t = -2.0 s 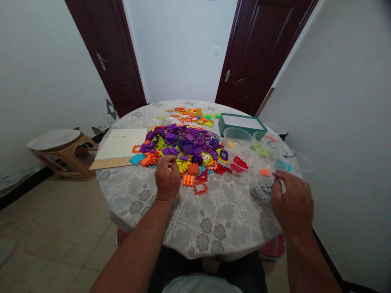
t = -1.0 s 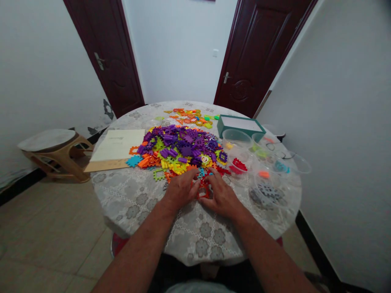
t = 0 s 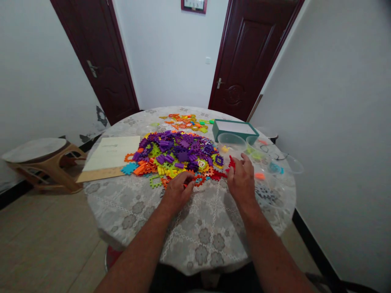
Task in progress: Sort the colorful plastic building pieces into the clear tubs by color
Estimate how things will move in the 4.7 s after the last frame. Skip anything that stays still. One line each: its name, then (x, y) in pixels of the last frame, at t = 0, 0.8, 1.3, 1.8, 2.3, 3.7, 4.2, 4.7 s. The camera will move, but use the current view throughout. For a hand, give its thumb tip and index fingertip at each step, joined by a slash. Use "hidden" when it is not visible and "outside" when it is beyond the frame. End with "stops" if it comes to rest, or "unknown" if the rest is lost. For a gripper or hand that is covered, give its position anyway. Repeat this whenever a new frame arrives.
orange ridged block: (185, 189) (185, 189) (185, 189) (183, 187) (192, 196) (202, 185) (209, 180) (213, 178)
left hand: (192, 182)/(195, 180) (180, 175)/(184, 175) (166, 181)/(170, 176) (171, 195)/(171, 190) (177, 199)/(177, 198) (191, 185)/(197, 174) (199, 187)/(206, 174) (190, 181)/(195, 170)
right hand: (233, 167)/(231, 157) (230, 168)/(228, 159) (214, 180)/(206, 169) (185, 204)/(180, 193) (190, 199)/(189, 191) (195, 192)/(194, 176) (199, 183)/(201, 179) (212, 185)/(205, 173)

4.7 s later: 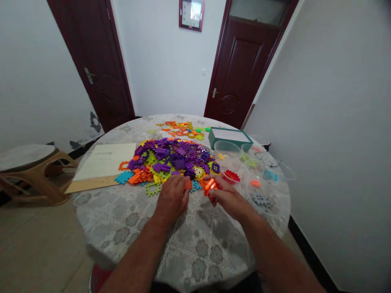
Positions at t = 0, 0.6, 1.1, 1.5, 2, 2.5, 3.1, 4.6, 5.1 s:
orange ridged block: (210, 186) (231, 149) (230, 148) (247, 155) (251, 177) stops
red-orange solid toothed plate: (188, 185) (189, 185) (188, 183) (190, 177) (196, 181) (199, 188) (238, 168) (233, 175) (233, 175)
bunch of light blue frame pieces: (196, 186) (196, 186) (196, 186) (196, 186) (196, 186) (196, 186) (196, 186) (197, 197) (197, 195)
left hand: (187, 190)/(192, 178) (185, 189)/(188, 187) (186, 189)/(187, 188) (186, 182)/(189, 179) (191, 184)/(192, 183) (193, 188)/(195, 186) (189, 190)/(192, 189) (198, 203)/(197, 193) (196, 209)/(193, 199)
right hand: (210, 193)/(203, 181) (230, 154)/(229, 153) (232, 153)/(230, 149) (251, 157)/(247, 153) (263, 170)/(259, 167) (209, 188)/(204, 184) (242, 168)/(240, 170) (205, 192)/(203, 186) (203, 195)/(201, 194)

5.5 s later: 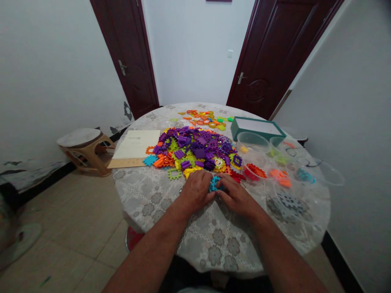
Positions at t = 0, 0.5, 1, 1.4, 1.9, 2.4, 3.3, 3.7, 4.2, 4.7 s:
bunch of light blue frame pieces: (214, 184) (218, 179) (220, 176) (221, 176) (265, 165) (314, 168) (306, 176) stops
bunch of yellow ridged blocks: (191, 171) (191, 171) (191, 171) (191, 171) (191, 171) (191, 171) (191, 171) (191, 171) (191, 171) (215, 178)
light blue solid toothed plate: (150, 160) (150, 160) (150, 160) (150, 160) (150, 160) (150, 160) (149, 161) (155, 160) (162, 169) (162, 169)
orange ridged block: hidden hidden hidden (163, 160) (163, 160) (163, 160) (163, 160) (163, 160) (176, 174) hidden
left hand: (215, 192)/(212, 182) (216, 189)/(216, 176) (215, 185)/(214, 172) (212, 178)/(213, 173) (208, 175)/(211, 172) (210, 176)/(212, 173) (166, 169)/(158, 158) (167, 169)/(162, 160) (189, 194)/(185, 174) (211, 200)/(211, 178)
right hand: (219, 192)/(217, 191) (218, 185)/(218, 181) (220, 180)/(222, 164) (222, 181)/(221, 163) (267, 173)/(276, 151) (326, 167)/(316, 160) (210, 196)/(203, 194) (219, 188)/(214, 187) (214, 191)/(210, 184) (217, 190)/(213, 178)

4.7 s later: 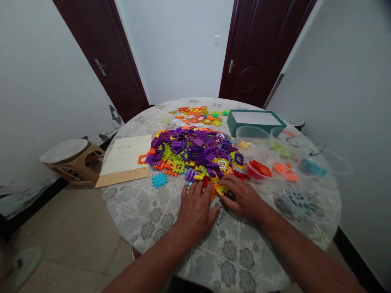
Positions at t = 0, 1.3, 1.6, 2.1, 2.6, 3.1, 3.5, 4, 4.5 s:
bunch of yellow ridged blocks: (219, 189) (227, 197) (223, 197) (223, 185) (224, 188) (234, 179) (232, 179) (230, 184) (263, 132)
left hand: (217, 208)/(214, 184) (217, 193)/(218, 189) (214, 191)/(215, 183) (214, 189)/(215, 185) (217, 189)/(220, 181) (221, 191)/(218, 175) (219, 187)/(218, 174) (224, 194)/(231, 180) (212, 185)/(214, 182)
right hand: (222, 196)/(217, 184) (227, 188)/(224, 189) (224, 196)/(219, 196) (228, 187)/(224, 183) (226, 193)/(226, 187) (235, 180)/(230, 171) (233, 181)/(227, 174) (227, 189)/(225, 183) (262, 135)/(262, 128)

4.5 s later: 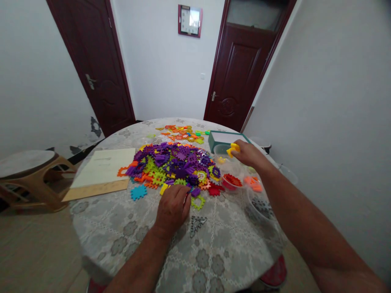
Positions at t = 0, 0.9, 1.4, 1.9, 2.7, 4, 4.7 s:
bunch of yellow ridged blocks: (233, 150) (224, 162) stops
bunch of lime green toothed pieces: (198, 202) (198, 202) (200, 206) (200, 200) (199, 190) (199, 188) (244, 148)
left hand: (189, 194)/(192, 192) (182, 190)/(184, 192) (171, 185)/(174, 183) (157, 198)/(159, 188) (181, 186)/(181, 184) (193, 188)/(194, 198) (187, 187)/(190, 192)
right hand: (233, 152)/(233, 147) (206, 195)/(205, 193) (204, 200)/(202, 199) (203, 199)/(201, 198) (204, 190)/(200, 185) (200, 191)/(199, 187) (247, 150)/(245, 149)

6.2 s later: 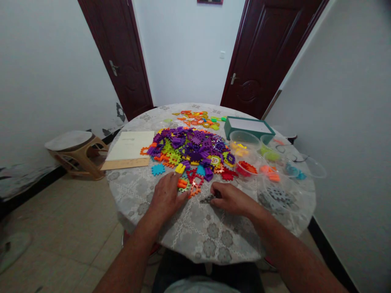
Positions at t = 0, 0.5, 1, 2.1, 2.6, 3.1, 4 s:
grey triangular toothed piece: (208, 199) hidden hidden (258, 161) (315, 173) (279, 192) (279, 192)
orange ridged block: (182, 184) hidden hidden hidden (174, 184) stops
left hand: (186, 191)/(183, 177) (196, 193)/(196, 177) (199, 180)/(202, 169) (203, 181)/(204, 180) (204, 183)/(204, 180) (204, 181)/(203, 179) (201, 184)/(205, 179)
right hand: (215, 200)/(215, 198) (220, 176)/(220, 174) (213, 185)/(210, 184) (269, 163)/(265, 157) (321, 172)/(322, 172) (296, 180)/(289, 176) (212, 187)/(208, 179)

